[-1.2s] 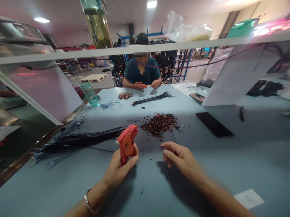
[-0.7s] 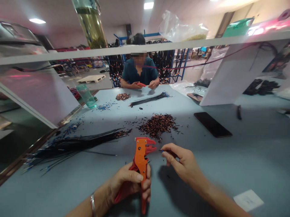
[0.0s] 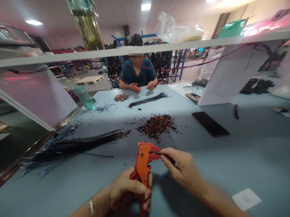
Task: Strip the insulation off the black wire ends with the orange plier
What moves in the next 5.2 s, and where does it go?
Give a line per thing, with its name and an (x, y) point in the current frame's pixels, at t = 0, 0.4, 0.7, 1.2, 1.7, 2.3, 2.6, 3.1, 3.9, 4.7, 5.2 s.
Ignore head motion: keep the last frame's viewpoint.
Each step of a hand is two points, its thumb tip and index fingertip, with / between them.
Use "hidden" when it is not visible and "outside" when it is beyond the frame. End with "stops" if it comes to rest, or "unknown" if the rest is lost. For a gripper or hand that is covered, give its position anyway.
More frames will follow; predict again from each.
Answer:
orange and red wire stripping plier: (143, 166) (142, 167) (142, 167) (142, 165) (127, 155) (148, 177) (150, 180) (150, 181) (150, 173) (132, 148) (140, 146)
short black wire piece: (166, 157) (163, 156) (164, 157) (162, 157) (169, 153) (159, 159) (151, 164) hidden hidden (167, 154) hidden
left hand: (146, 191)/(150, 185) (149, 189)/(145, 190) (150, 187)/(144, 191) (149, 181)/(142, 186) (138, 170)/(139, 165) (139, 170)/(144, 165) (140, 170)/(144, 166) (140, 169)/(144, 167) (140, 167)/(141, 171) (129, 156)/(131, 147) (133, 157)/(132, 148)
right hand: (163, 155)/(158, 158) (163, 156)/(160, 160) (163, 156)/(160, 161) (163, 156)/(159, 160) (164, 150)/(160, 152) (157, 158)/(157, 162) (155, 169)/(155, 172) (153, 174)/(152, 178) (152, 173)/(155, 176) (162, 153)/(161, 155) (138, 144)/(141, 139)

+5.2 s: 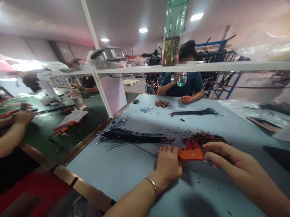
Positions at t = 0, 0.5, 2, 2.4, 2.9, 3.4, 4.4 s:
orange and red wire stripping plier: (188, 155) (187, 160) (226, 166) (228, 207) (208, 162) (211, 166) (217, 175)
left hand: (178, 162)/(179, 153) (180, 166)/(180, 156) (110, 169)/(111, 161) (110, 167)/(111, 162) (111, 168)/(112, 164) (129, 181)/(133, 169) (191, 175)/(194, 163)
right hand: (204, 153)/(201, 149) (157, 127)/(152, 126) (230, 182)/(227, 165) outside/(232, 195) (231, 177)/(215, 158) unknown

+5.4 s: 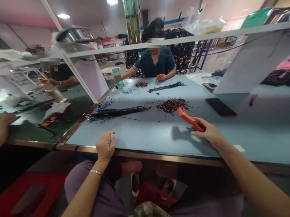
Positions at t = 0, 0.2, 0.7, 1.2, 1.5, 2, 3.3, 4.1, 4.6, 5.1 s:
orange and red wire stripping plier: (190, 120) (189, 120) (188, 120) (187, 120) (185, 121) (183, 124) (188, 120) (179, 114) (174, 115) (171, 118)
left hand: (112, 134)/(115, 133) (111, 135)/(115, 134) (110, 136)/(114, 135) (110, 135)/(113, 135) (110, 136)/(113, 136) (109, 136)/(112, 136) (120, 127)/(122, 126) (136, 121)/(136, 123) (122, 110)/(121, 107) unknown
right hand: (190, 131)/(190, 118) (190, 131)/(190, 118) (189, 130)/(188, 117) (189, 130)/(186, 118) (189, 131)/(185, 119) (188, 133)/(183, 121) (189, 129)/(186, 119) (176, 122)/(179, 116) (174, 122)/(175, 115) (173, 124)/(172, 116)

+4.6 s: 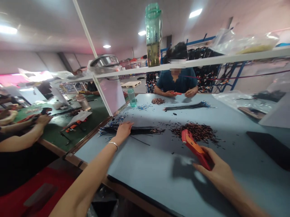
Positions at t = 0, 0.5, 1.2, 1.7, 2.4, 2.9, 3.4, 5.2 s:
orange and red wire stripping plier: (196, 148) (190, 151) (188, 151) (187, 152) (216, 149) (218, 150) (196, 154) (177, 153)
long black wire with blue tip: hidden hidden hidden hidden (166, 165) (160, 153) (149, 148) (137, 141)
right hand: (195, 160)/(197, 148) (194, 162)/(193, 148) (194, 164)/(191, 150) (194, 165)/(189, 150) (204, 159)/(207, 147) (208, 157)/(208, 150) (205, 156)/(199, 145) (192, 171)/(189, 148)

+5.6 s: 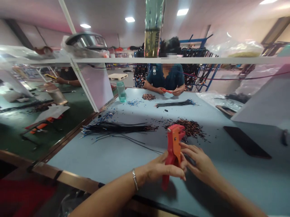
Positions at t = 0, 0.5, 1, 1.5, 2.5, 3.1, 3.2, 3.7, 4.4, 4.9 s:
orange and red wire stripping plier: (174, 151) (178, 158) (178, 156) (171, 147) (173, 149) (170, 148) (169, 147) (169, 143) (170, 142) (175, 147)
long black wire with blue tip: (129, 140) (143, 141) (161, 142) (217, 150) (233, 156) (238, 159) (233, 160) (239, 162) (242, 164) (241, 165)
left hand: (185, 175)/(186, 159) (189, 194)/(196, 176) (185, 188)/(198, 165) (176, 160)/(183, 148) (178, 160)/(185, 157) (175, 156)/(181, 154) (174, 155)/(180, 153) (167, 158)/(177, 143) (173, 158)/(181, 143) (174, 168)/(183, 159)

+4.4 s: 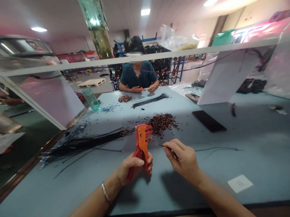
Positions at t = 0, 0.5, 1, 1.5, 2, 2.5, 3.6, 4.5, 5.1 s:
orange and red wire stripping plier: (142, 146) (147, 150) (149, 152) (152, 154) (161, 164) (160, 162) (159, 162) (159, 161) (155, 153)
long black wire with blue tip: (202, 150) (202, 150) (201, 150) (202, 155) (199, 156) (199, 156) (198, 156) (197, 156) (200, 156)
left hand: (144, 164)/(153, 144) (147, 174)/(156, 160) (148, 177)/(158, 160) (152, 171)/(154, 156) (147, 171)/(154, 156) (147, 169)/(153, 153) (147, 168)/(152, 158) (145, 168)/(151, 161) (146, 162)/(148, 162)
right hand: (167, 147)/(163, 149) (167, 148)/(164, 151) (167, 149)/(164, 152) (164, 147)/(164, 152) (161, 157)/(162, 157) (159, 159)/(163, 161) (157, 160)/(160, 164) (156, 160)/(160, 164) (158, 153)/(161, 160)

